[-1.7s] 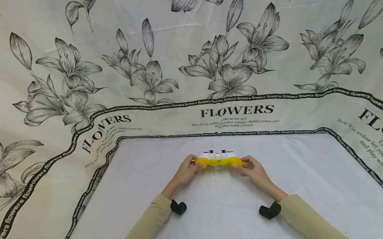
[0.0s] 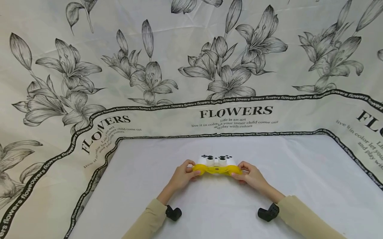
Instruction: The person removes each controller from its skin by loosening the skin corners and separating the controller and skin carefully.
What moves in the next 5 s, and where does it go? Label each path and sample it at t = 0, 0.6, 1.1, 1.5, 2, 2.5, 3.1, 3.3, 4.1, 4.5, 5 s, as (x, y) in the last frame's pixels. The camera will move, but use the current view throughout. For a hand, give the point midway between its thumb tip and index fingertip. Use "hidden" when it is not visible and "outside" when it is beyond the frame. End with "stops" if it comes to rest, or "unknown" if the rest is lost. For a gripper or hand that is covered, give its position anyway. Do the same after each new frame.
yellow silicone controller skin: (217, 170) (217, 169) (217, 168) (216, 170) (214, 170) (215, 171) (214, 172) (214, 173) (210, 175) stops
left hand: (204, 169) (205, 168) (204, 168) (203, 171) (202, 170) (202, 170) (202, 174) stops
right hand: (240, 172) (241, 172) (240, 171) (239, 172) (238, 173) (239, 174) (237, 174) (237, 174) (235, 177) stops

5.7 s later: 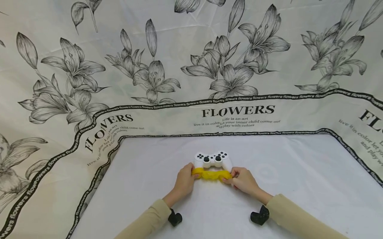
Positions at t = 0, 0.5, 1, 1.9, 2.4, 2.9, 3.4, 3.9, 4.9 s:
yellow silicone controller skin: (211, 175) (209, 175) (207, 175) (204, 177) (201, 176) (205, 173) (212, 175) (216, 171) (222, 173)
left hand: (203, 173) (201, 171) (200, 171) (197, 170) (196, 167) (200, 166) (207, 171) (210, 168) (214, 171)
right hand: (233, 179) (230, 179) (228, 179) (224, 181) (220, 180) (224, 173) (231, 173) (234, 169) (242, 165)

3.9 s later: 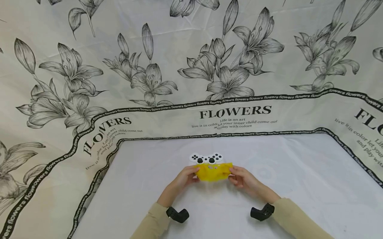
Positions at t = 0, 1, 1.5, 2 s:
yellow silicone controller skin: (214, 172) (220, 173) (221, 176) (219, 173)
right hand: (232, 169) (239, 165) stops

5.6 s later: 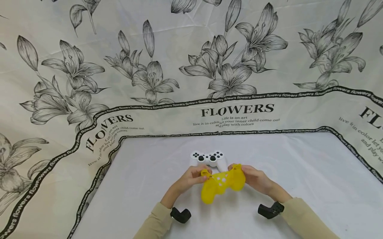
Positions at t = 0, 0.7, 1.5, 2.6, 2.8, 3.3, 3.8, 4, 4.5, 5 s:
yellow silicone controller skin: (223, 182) (221, 172) (219, 171) (226, 175) (226, 174) (224, 173) (228, 176) (233, 177) (243, 176) (253, 168)
left hand: (216, 176) (214, 167) (210, 162) (215, 174) (215, 174) (213, 170) (219, 171) (222, 172) (231, 174) (241, 165)
right hand: (240, 168) (238, 163) (239, 167) (246, 168) (247, 168) (248, 168) (252, 171) (255, 171) (265, 169) (276, 162)

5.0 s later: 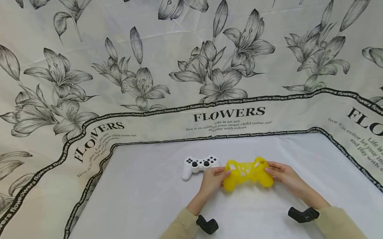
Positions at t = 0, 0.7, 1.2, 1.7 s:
yellow silicone controller skin: (247, 172) (253, 162) (252, 163) hidden
left hand: (235, 169) (239, 161) (239, 160) unknown
right hand: (269, 165) (274, 156) (274, 158) unknown

